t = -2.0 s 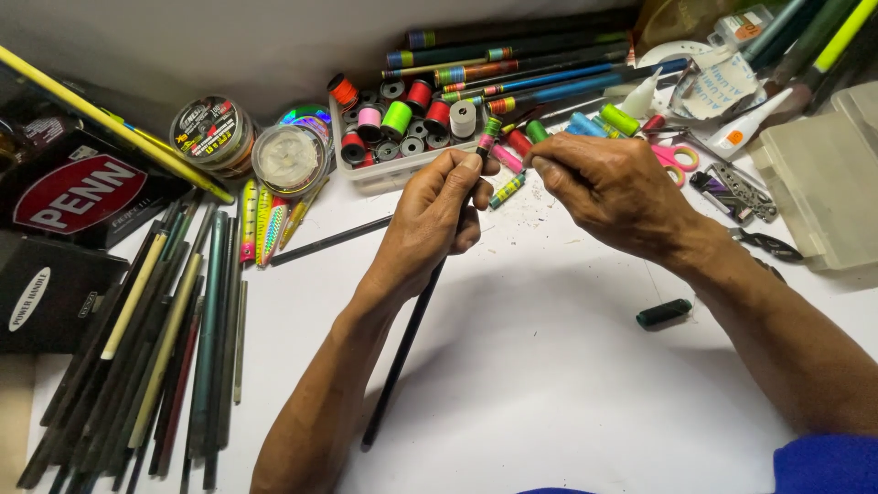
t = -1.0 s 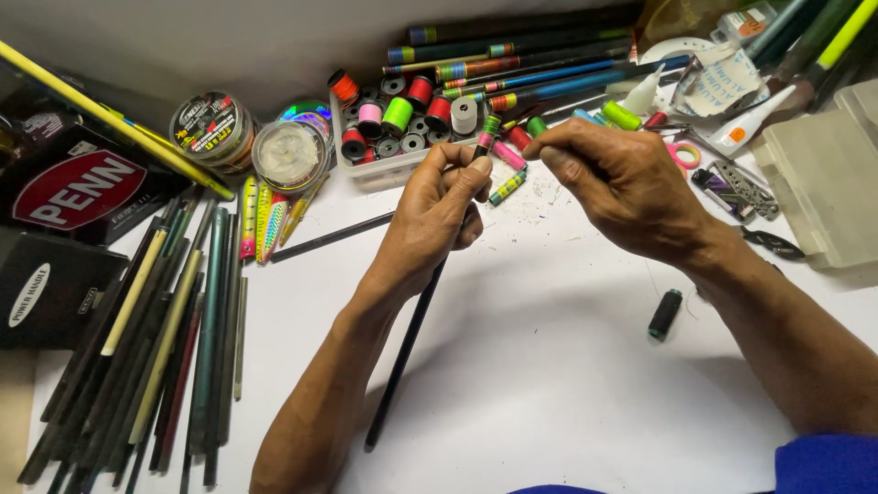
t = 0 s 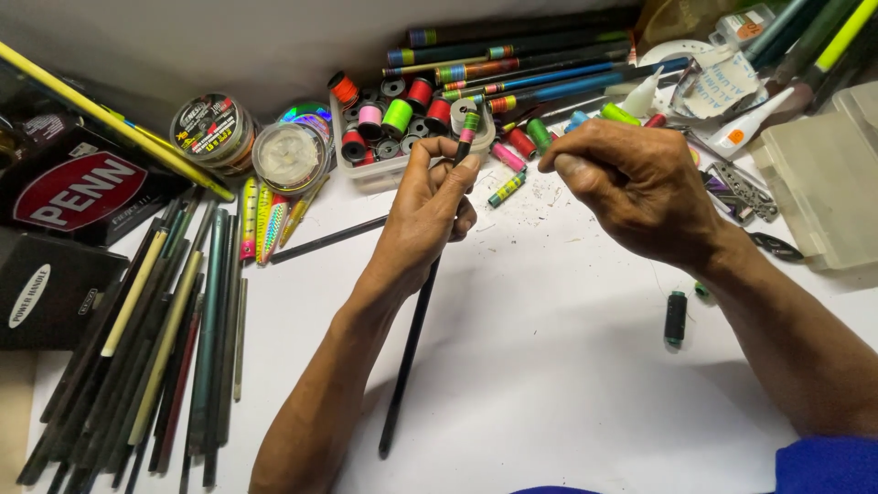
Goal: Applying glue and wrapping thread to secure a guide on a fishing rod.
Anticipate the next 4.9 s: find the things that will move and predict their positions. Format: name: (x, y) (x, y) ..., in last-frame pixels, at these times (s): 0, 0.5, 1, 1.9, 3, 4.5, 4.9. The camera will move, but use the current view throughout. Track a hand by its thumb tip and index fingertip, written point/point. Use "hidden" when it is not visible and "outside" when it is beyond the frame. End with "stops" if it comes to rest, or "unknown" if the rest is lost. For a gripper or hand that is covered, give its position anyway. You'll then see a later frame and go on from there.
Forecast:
left hand: (474, 157)/(460, 159) (460, 149)/(459, 153) (457, 149)/(461, 159) (464, 148)/(465, 159) (464, 146)/(498, 162) (467, 146)/(492, 168) (463, 145)/(490, 167)
right hand: (565, 159)/(542, 164) (573, 161)/(573, 184) (573, 157)/(577, 182) (577, 151)/(576, 176) (571, 153)/(575, 178) (565, 160)/(569, 186) (563, 162)/(572, 187)

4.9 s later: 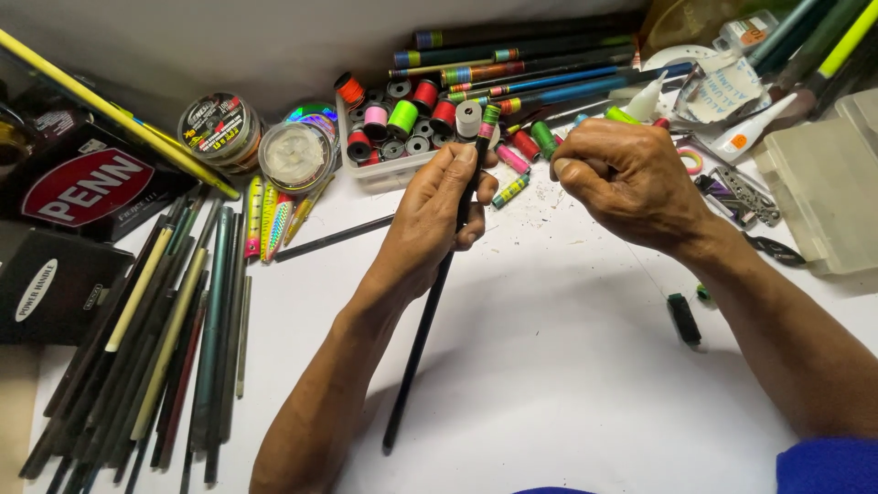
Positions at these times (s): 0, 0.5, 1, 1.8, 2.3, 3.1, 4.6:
dark green thread spool: (683, 318) (686, 318) (695, 305) (688, 297) (681, 291) (677, 284) (669, 272)
left hand: (469, 146)/(495, 168) (476, 150)/(485, 167) (472, 151)/(491, 166) (469, 150)/(488, 154) stops
right hand: (568, 164)/(576, 189) (567, 162)/(574, 188) (568, 162)/(574, 186) (556, 155)/(564, 180) (557, 155)/(562, 181) (558, 157)/(561, 181) (550, 140)/(534, 157)

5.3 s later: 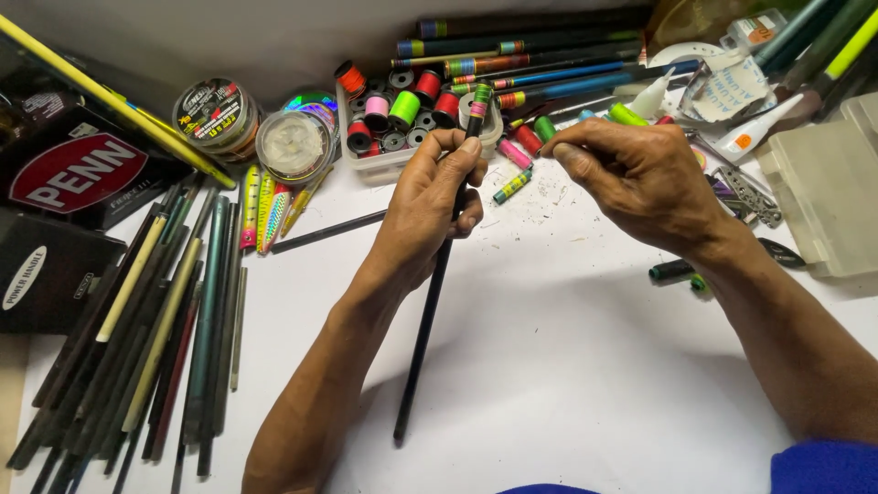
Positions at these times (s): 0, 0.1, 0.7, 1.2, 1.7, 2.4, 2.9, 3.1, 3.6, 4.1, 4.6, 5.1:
dark green thread spool: (672, 270) (672, 270) (672, 270) (672, 270) (674, 271) (672, 273) (672, 269) (672, 270) (669, 272) (664, 279) (659, 286) (658, 286)
left hand: (469, 141)/(479, 147) (467, 140)/(485, 147) (473, 143)/(499, 153) (481, 145)/(505, 157) (485, 147)/(498, 158) (491, 149)/(502, 159) (483, 147)/(512, 162) (488, 150)/(509, 161) (485, 149)/(514, 164) (481, 144)/(509, 160) (487, 150)/(504, 160) (486, 149)/(514, 168)

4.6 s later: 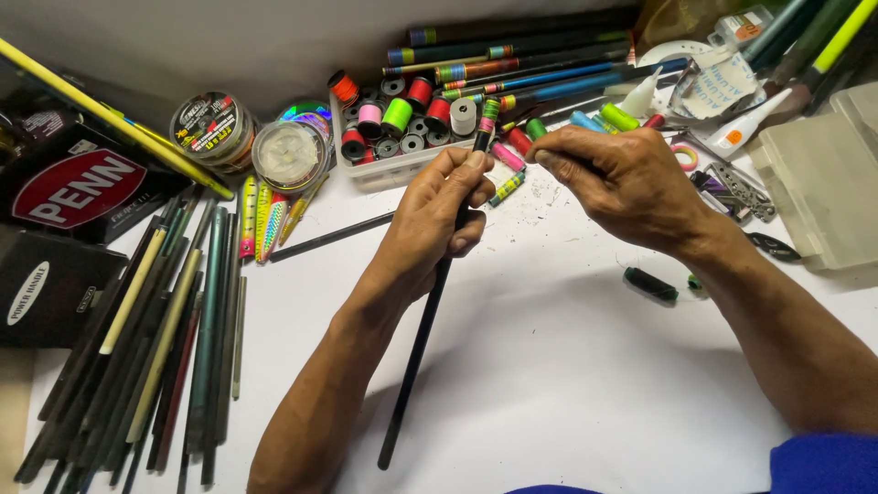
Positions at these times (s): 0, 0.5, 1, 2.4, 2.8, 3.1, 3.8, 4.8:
black rod section with colorful thread wraps: (438, 284) (441, 282) (440, 283) (441, 287) (438, 289) (442, 287) (426, 290) (377, 234)
dark green thread spool: (650, 284) (650, 284) (635, 299) (628, 309) stops
left hand: (477, 154)/(495, 163) (476, 153)/(505, 170) (478, 156)/(498, 164) (482, 154)/(505, 169) (470, 151)/(500, 164) (479, 154)/(502, 165) (481, 162)/(508, 174) (490, 164)/(449, 194)
right hand: (544, 148)/(525, 156) (544, 148)/(526, 159) (543, 152)/(528, 161) (543, 148)/(525, 158) (544, 150)/(526, 161) (541, 153)/(523, 162) (531, 162)/(519, 173) (635, 94)/(671, 65)

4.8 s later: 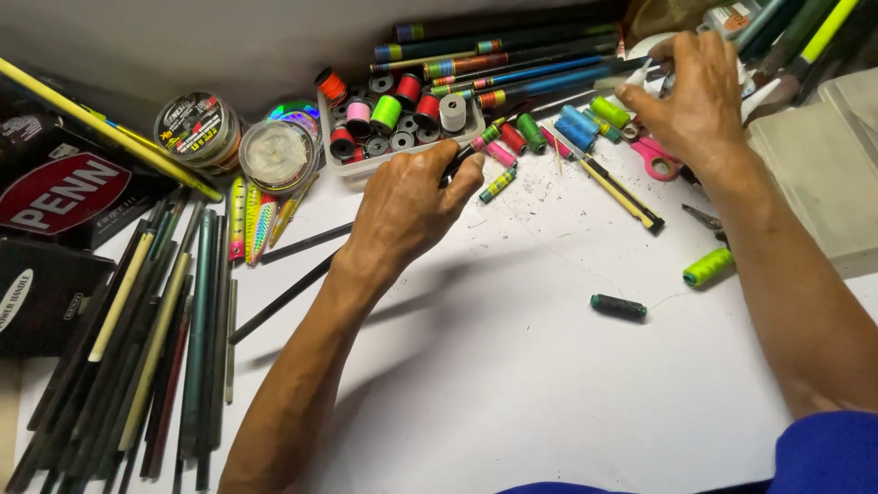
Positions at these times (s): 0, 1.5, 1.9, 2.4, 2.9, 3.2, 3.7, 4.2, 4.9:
black rod section with colorful thread wraps: (366, 233) (335, 225) (332, 223) stops
white glue bottle: (634, 85) (565, 127) (559, 138) stops
left hand: (478, 160)/(438, 191) (492, 178)/(455, 191) (493, 177)/(451, 192) (493, 174)/(457, 188) stops
right hand: (623, 87)/(658, 57) (550, 138)/(552, 132) (545, 148)/(548, 138) (546, 150)/(550, 138) (545, 155)/(546, 136) (545, 155)/(545, 136) (543, 151)/(546, 136) (545, 151)/(548, 136) (553, 152)/(546, 129)

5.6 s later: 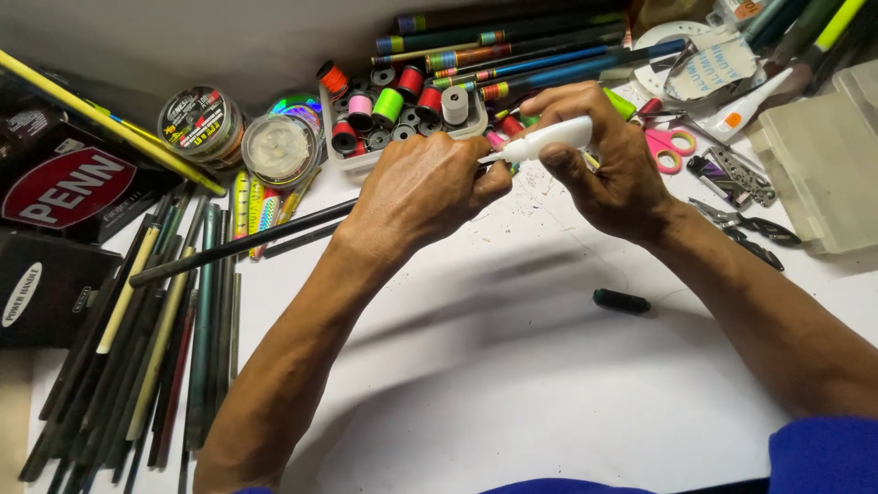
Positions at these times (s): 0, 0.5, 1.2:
black rod section with colorful thread wraps: (332, 213) (324, 214) (366, 250)
white glue bottle: (549, 139) (544, 140) (694, 22)
right hand: (553, 152)/(544, 125) (545, 151)/(539, 127) outside

